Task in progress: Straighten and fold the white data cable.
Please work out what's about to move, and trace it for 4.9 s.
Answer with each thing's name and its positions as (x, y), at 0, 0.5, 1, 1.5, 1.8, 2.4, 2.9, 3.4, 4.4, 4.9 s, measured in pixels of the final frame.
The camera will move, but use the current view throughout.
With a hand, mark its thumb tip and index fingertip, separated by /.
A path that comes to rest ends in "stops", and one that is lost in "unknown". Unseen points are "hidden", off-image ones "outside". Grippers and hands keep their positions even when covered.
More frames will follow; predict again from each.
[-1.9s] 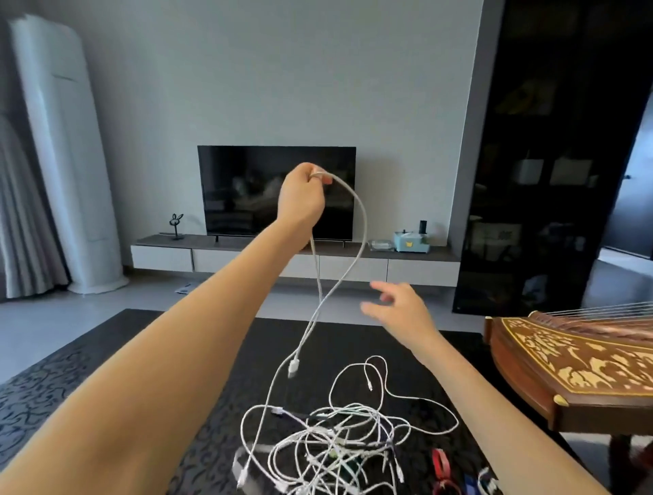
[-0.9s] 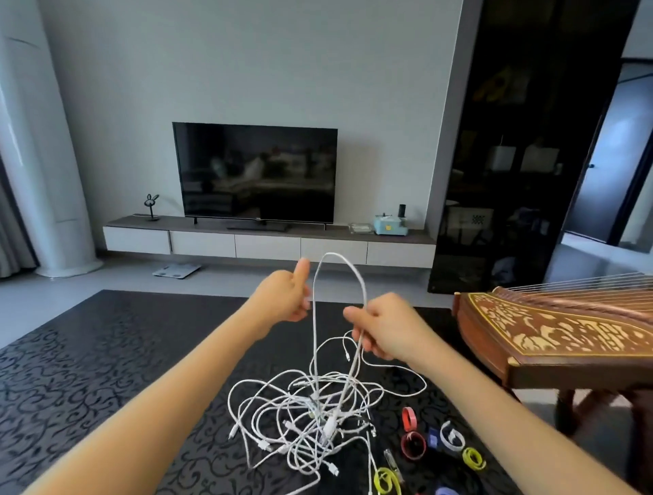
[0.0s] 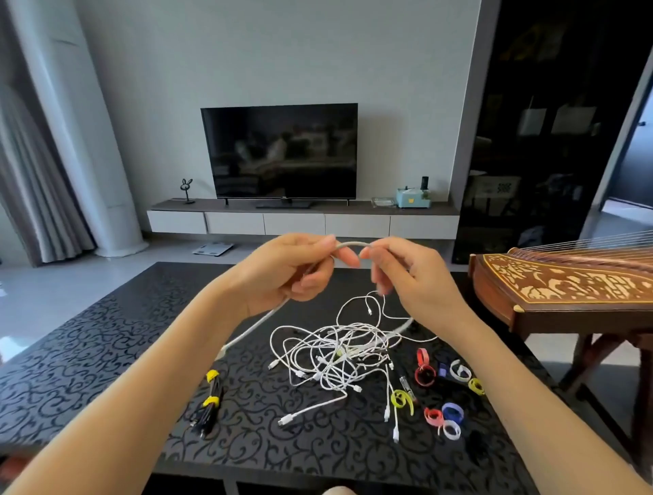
white data cable: (352, 244) (360, 241) (358, 254) (330, 295) (301, 284) (278, 313) (325, 278) (334, 279) (250, 225) (264, 236)
left hand: (341, 245)/(358, 268) (337, 270)/(364, 279) (312, 273)/(341, 277) (333, 274)/(352, 297) (296, 244)/(313, 266) (315, 248)/(294, 265) (329, 264)/(324, 298) (343, 265)/(353, 286) (259, 197)/(258, 210) (272, 206)/(273, 220)
right hand: (370, 249)/(359, 259) (376, 280)/(374, 299) (373, 283)/(363, 302) (333, 323)/(348, 355) (354, 360)/(350, 363) (336, 293)/(335, 309) (336, 249)/(334, 264) (338, 244)/(338, 258) (362, 311)/(354, 331) (348, 219)/(346, 227)

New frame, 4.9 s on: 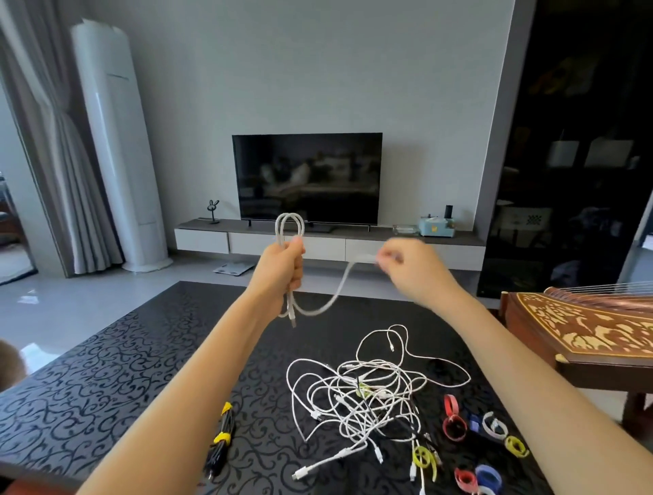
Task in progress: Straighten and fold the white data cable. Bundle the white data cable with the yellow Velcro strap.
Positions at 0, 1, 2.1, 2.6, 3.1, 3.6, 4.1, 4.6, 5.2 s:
white data cable: (290, 267) (373, 363) (403, 392) outside (369, 454) (389, 441) (410, 447) (421, 472) outside
yellow Velcro strap: (423, 458) (423, 458) (423, 458) (423, 458) (423, 458) (420, 448) (450, 433) (454, 490) (433, 444)
left hand: (300, 237)/(301, 252) (395, 346)/(395, 361) (420, 391)/(413, 392) (432, 472)/outside (383, 423)/(386, 449) (416, 429)/(389, 436) (443, 449)/(430, 455) outside/(427, 493) (453, 482)/outside
right hand: (378, 254)/(375, 262) (411, 286)/(413, 298) (391, 358)/(402, 383) (423, 455)/(427, 468) (453, 462)/(443, 463) (427, 451)/(423, 454) (457, 444)/(445, 441) outside (438, 458)/(424, 437)

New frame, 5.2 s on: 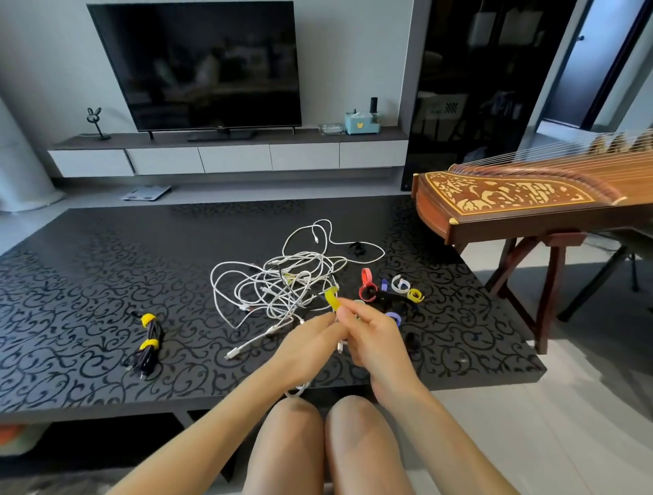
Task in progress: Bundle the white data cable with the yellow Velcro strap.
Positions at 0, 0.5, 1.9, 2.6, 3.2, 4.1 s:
white data cable: (316, 357) (325, 340) (353, 348) (362, 350) (364, 353) (374, 319)
yellow Velcro strap: (333, 299) (340, 335) (365, 333) (361, 337) (359, 350) (360, 287)
left hand: (348, 322)/(355, 342) (329, 302)/(322, 321) (362, 334)/(359, 334) (360, 328)/(356, 344) (361, 325)/(348, 354) (369, 312)/(356, 323)
right hand: (338, 309)/(327, 297) (330, 340)/(325, 314) (369, 308)/(366, 323) (366, 310)/(363, 316) (351, 328)/(344, 337) (348, 256)/(351, 250)

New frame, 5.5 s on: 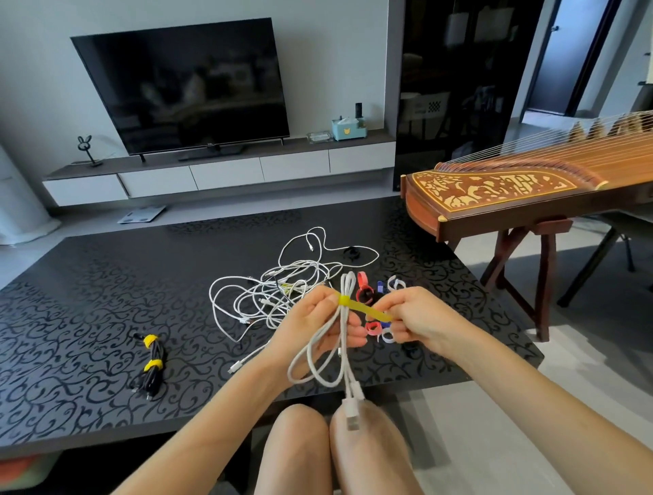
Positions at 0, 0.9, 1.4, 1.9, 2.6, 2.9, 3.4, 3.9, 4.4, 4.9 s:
white data cable: (339, 337) (334, 322) (368, 302) (361, 317) (356, 333) (345, 340) (374, 309) (329, 319) (301, 351) (328, 331)
yellow Velcro strap: (359, 306) (369, 285) (385, 306) (396, 309) (387, 289) (374, 307) (377, 300) (343, 296) (345, 326) (357, 333)
left hand: (338, 294)/(347, 308) (371, 295)/(351, 294) (367, 297)/(376, 302) (368, 319)/(377, 307) (385, 300)/(392, 307) (368, 308)/(371, 320) (357, 311)/(366, 320) (342, 303)/(342, 312) (344, 327)/(334, 334) (350, 333)/(345, 331)
right hand: (392, 318)/(368, 321) (403, 297)/(404, 312) (396, 324)/(405, 340) (390, 330)/(392, 340) (392, 289)/(382, 315) (377, 323)/(373, 353) (366, 298)/(366, 335) (371, 274)/(357, 281) (336, 324)/(348, 315) (335, 346)/(354, 362)

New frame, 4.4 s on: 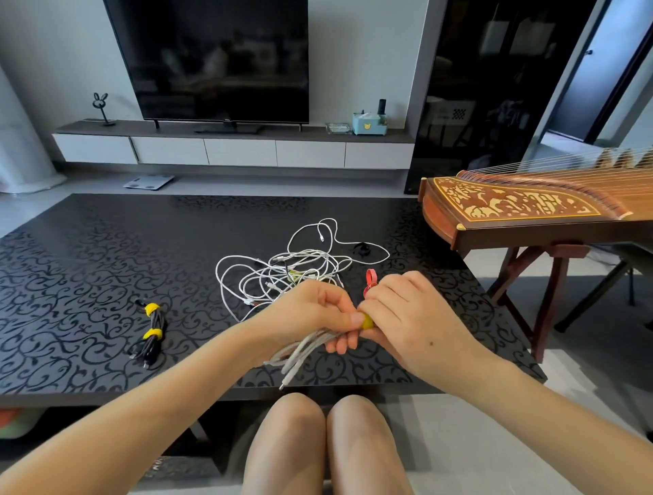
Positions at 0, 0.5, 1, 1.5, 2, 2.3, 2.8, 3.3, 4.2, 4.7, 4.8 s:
white data cable: (318, 341) (348, 324) (365, 322) (359, 277) (347, 278) (351, 282) (350, 275) (350, 286) (311, 277) (333, 292) (338, 301)
yellow Velcro strap: (366, 322) (377, 331) (380, 326) (377, 301) (352, 309) hidden hidden hidden (311, 323) (315, 334) (318, 340)
yellow Velcro strap: (420, 298) (420, 298) (420, 298) (420, 298) (420, 298) (417, 299) (388, 296) (371, 293) (363, 312) (409, 312) (406, 313)
left hand: (365, 322)/(356, 328) (370, 329)/(364, 327) (375, 322)/(370, 317) (362, 277)/(372, 312) (341, 263)/(354, 274) (344, 260)/(356, 279) (381, 286)/(380, 279) (377, 295)/(379, 296) (344, 278)/(342, 278) (356, 255)/(360, 296) (329, 246)/(371, 311)
right hand: (358, 318)/(368, 311) (354, 340)/(372, 359) (376, 314)/(381, 336) (379, 297)/(370, 313) (387, 304)/(380, 317) (424, 299)/(419, 298) (387, 288)/(384, 303) (377, 287)/(361, 298) (373, 320)/(368, 285) (394, 304)/(403, 330) (395, 308)/(411, 329)

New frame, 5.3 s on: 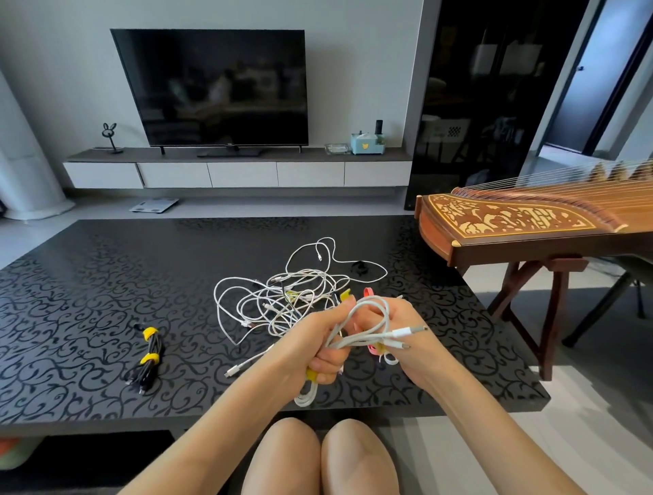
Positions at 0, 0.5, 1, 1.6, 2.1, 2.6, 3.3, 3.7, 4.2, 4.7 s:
white data cable: (342, 337) (352, 313) (359, 314) (373, 334) (369, 337) (373, 353) (380, 358) (382, 358) (387, 335) (349, 331)
yellow Velcro strap: (311, 375) (322, 357) hidden hidden hidden hidden hidden hidden hidden (333, 360)
yellow Velcro strap: (347, 297) (365, 328) (367, 313) (389, 313) (382, 321) (373, 336) (380, 335) (377, 341) (386, 310) (385, 322)
left hand: (358, 297)/(351, 342) (350, 281)/(369, 299) (352, 283)/(362, 295) (376, 301)/(393, 320) (377, 307)/(393, 316) (365, 322)/(355, 339) (373, 320)/(365, 323) (372, 318)/(370, 325) (345, 343)/(350, 343) (369, 324)/(367, 324)
right hand: (347, 310)/(367, 332) (350, 291)/(339, 313) (369, 325)/(369, 297) (393, 295)/(383, 277) (384, 299)/(373, 294) (381, 328)/(373, 319) (391, 319)/(386, 322) (382, 321)/(377, 317) (406, 276)/(398, 281) (422, 347)/(411, 345)

